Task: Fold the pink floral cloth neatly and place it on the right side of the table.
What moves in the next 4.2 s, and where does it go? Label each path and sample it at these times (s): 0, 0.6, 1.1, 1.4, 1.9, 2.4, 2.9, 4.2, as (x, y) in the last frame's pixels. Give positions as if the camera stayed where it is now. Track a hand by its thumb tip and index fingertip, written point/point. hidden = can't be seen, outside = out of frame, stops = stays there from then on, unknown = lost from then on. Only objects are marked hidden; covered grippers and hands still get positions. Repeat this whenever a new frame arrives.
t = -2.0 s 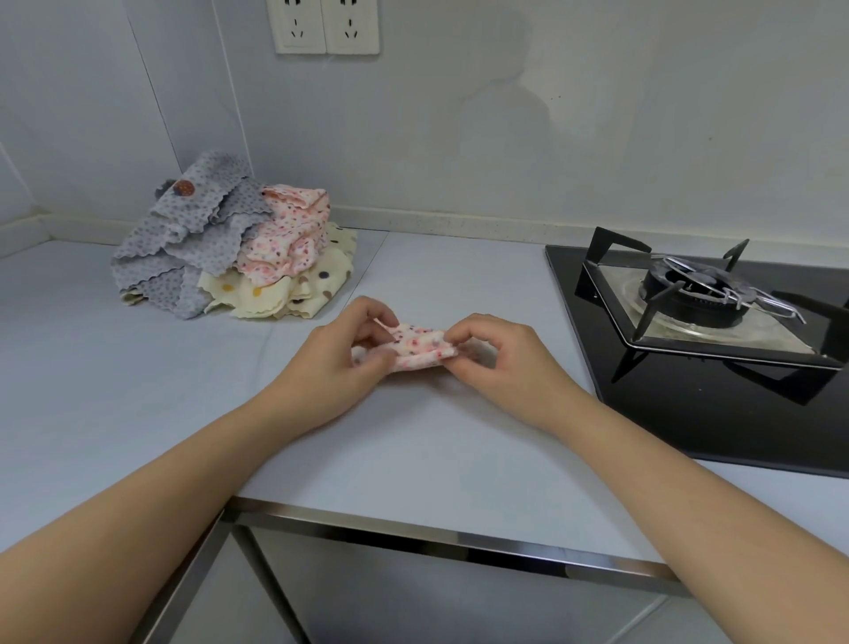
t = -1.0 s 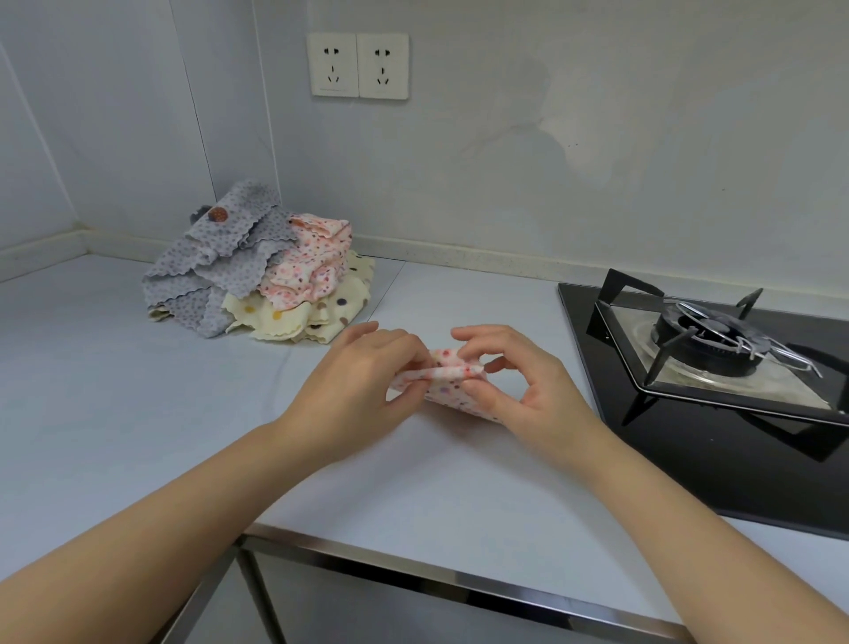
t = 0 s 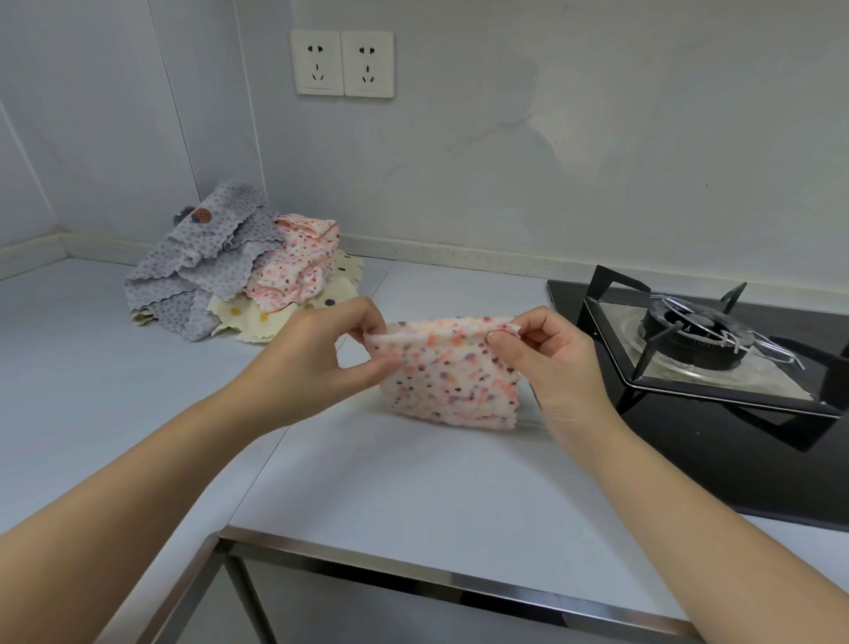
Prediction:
pink floral cloth: (450, 372) (428, 389) (447, 377) (434, 391) (433, 356) (494, 179) (629, 120) outside
left hand: (405, 358)/(381, 348) (393, 342)/(397, 335) (401, 325)/(396, 299) (384, 330)/(402, 345) (394, 301)/(407, 319) (438, 106)/(436, 147) (580, 64)/(562, 90) outside
right hand: (490, 339)/(506, 339) (467, 355)/(461, 343) (489, 330)/(511, 292) (480, 337)/(458, 348) (478, 320)/(457, 328) (551, 146)/(548, 175) (701, 91)/(664, 132) outside

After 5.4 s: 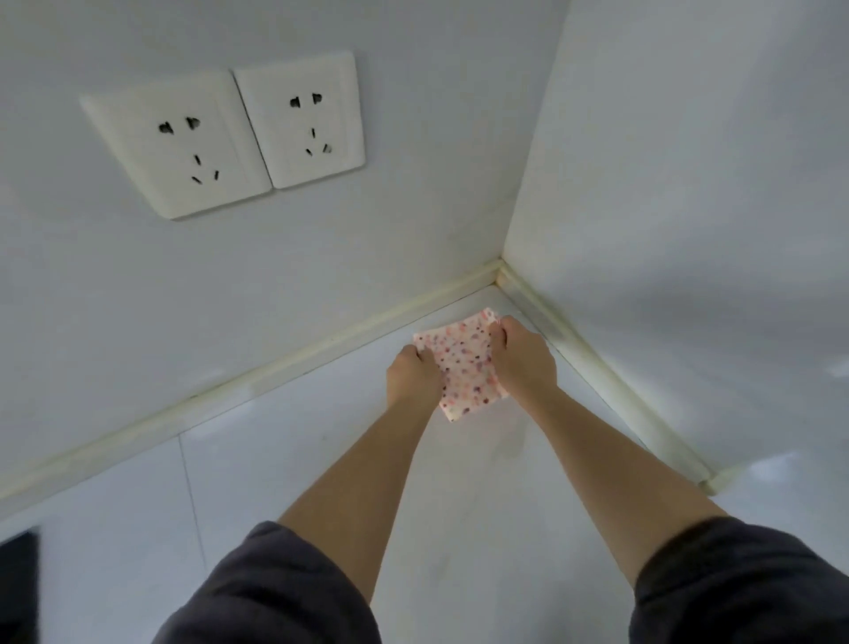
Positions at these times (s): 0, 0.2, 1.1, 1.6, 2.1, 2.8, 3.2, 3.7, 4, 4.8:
left hand: (418, 348)/(427, 364) (423, 346)/(426, 360) (449, 379)/(416, 343) outside unknown
right hand: (500, 322)/(499, 342) (494, 319)/(494, 333) (478, 347)/(477, 315) outside/(240, 619) unknown

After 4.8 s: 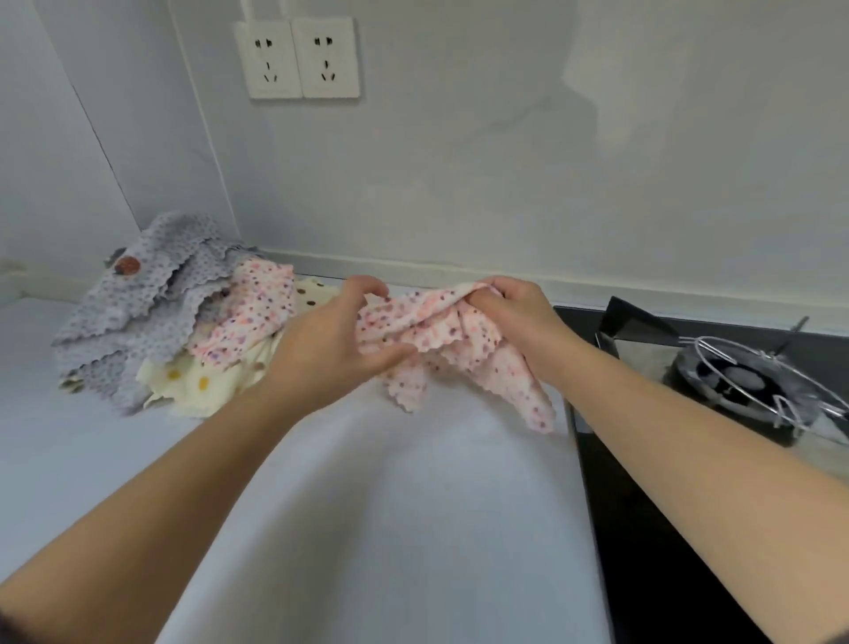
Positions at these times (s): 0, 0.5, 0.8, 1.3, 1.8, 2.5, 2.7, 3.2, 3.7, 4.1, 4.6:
pink floral cloth: (448, 339) (401, 488) (393, 537) (391, 529) (417, 528) (394, 476) (393, 457) (386, 435) (401, 460) (398, 488) (392, 494)
left hand: (411, 339)/(383, 297) (251, 342)/(228, 386) (324, 404)/(318, 356) (341, 480)/(351, 437) (351, 499)/(367, 475) (369, 597)/(379, 514) (354, 509)/(352, 496) (284, 459)/(305, 445) (267, 424)/(272, 445) (279, 435)/(278, 441) (265, 431)/(271, 430)
right hand: (467, 293)/(456, 300) (422, 484)/(407, 424) (473, 446)/(468, 414) (421, 486)/(418, 495) (499, 423)/(493, 400) (445, 466)/(446, 426) (387, 528)/(405, 427) (492, 455)/(461, 440) (515, 433)/(512, 433) (517, 447)/(538, 472) (502, 440)/(528, 464)

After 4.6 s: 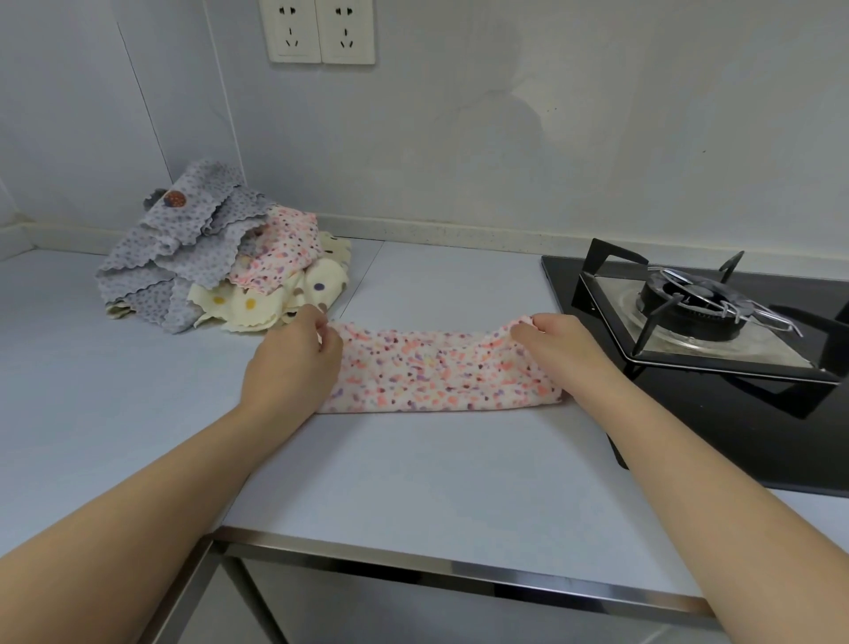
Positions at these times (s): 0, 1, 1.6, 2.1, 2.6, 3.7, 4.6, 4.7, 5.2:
pink floral cloth: (432, 372) (430, 373) (434, 365) (423, 361) (425, 387) (432, 392) (432, 389) (432, 389) (424, 392)
left hand: (326, 323)/(327, 327) (344, 336)/(339, 325) (353, 350)/(339, 314) (390, 348)/(381, 345) (375, 372)/(356, 360) (353, 366)/(353, 359) (357, 358)/(346, 355) (358, 357)/(346, 359) (342, 363)/(331, 365)
right hand: (517, 329)/(541, 340) (520, 330)/(544, 345) (519, 322)/(529, 348) (483, 339)/(479, 342) (506, 333)/(494, 324) (497, 358)/(503, 348) (508, 353)/(513, 353) (509, 355)/(514, 359) (512, 363)/(514, 368)

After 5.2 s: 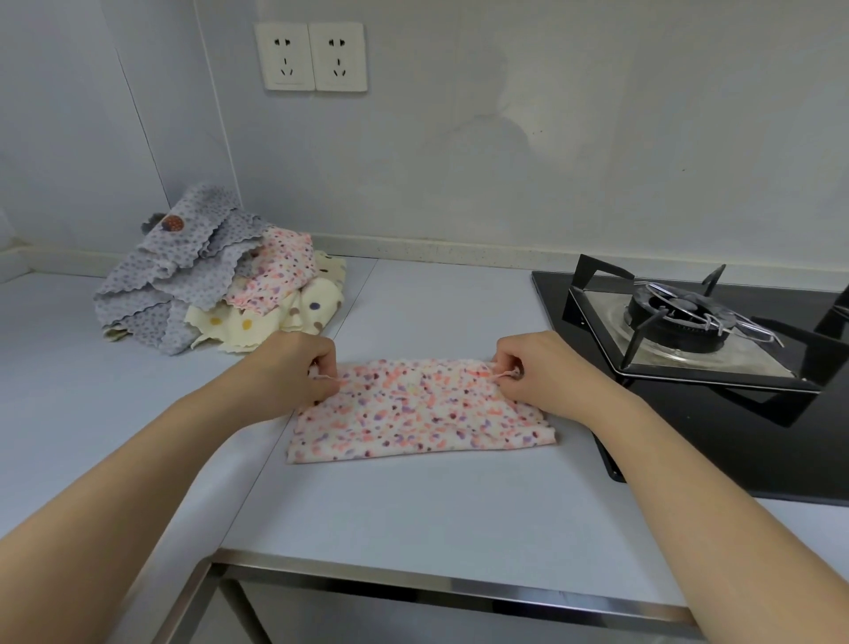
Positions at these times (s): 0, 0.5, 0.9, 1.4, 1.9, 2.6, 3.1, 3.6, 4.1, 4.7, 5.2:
pink floral cloth: (419, 409) (413, 384) (417, 359) (417, 345) (436, 341) (425, 397) (430, 400) (419, 401) (434, 376) (428, 382) (425, 378)
left hand: (338, 382)/(327, 384) (326, 361)/(309, 358) (328, 327)/(313, 333) (318, 298)/(308, 308) (334, 335)/(331, 333) (403, 377)/(401, 347) (380, 402)/(416, 399) (353, 402)/(364, 418) (432, 448)/(452, 393) (360, 394)/(333, 390) (338, 381)/(331, 363)
right hand: (505, 378)/(506, 383) (497, 347)/(510, 346) (512, 314)/(523, 325) (527, 302)/(537, 313) (531, 297)/(547, 281) (449, 367)/(446, 337) (458, 385)/(442, 348) (465, 372)/(451, 338) (456, 377)/(442, 349) (435, 393)/(429, 375) (422, 427)/(428, 360)

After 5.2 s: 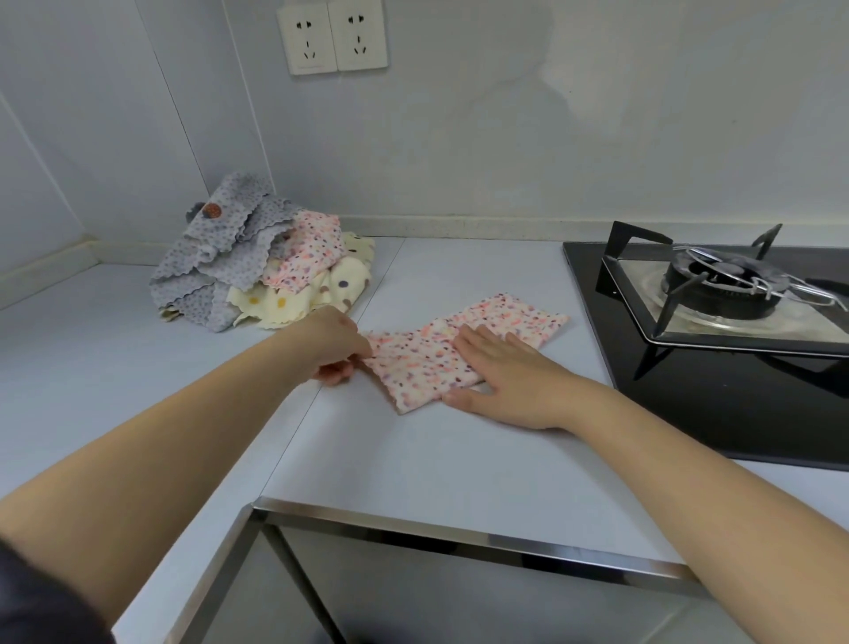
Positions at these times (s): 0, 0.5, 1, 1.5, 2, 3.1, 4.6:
pink floral cloth: (448, 349) (451, 346) (461, 331) (460, 332) (456, 349) (469, 361) (447, 362)
left hand: (365, 353)/(358, 336) (423, 388)/(418, 380) (419, 381)/(437, 339) (422, 387)/(419, 394) (438, 385)/(445, 365) (454, 408)/(462, 354) (399, 330)/(384, 361)
right hand: (444, 395)/(452, 332) (465, 378)/(450, 329) (467, 348)/(442, 348) (444, 373)/(424, 344) (476, 350)/(460, 327) (508, 339)/(473, 314) (485, 336)/(505, 350)

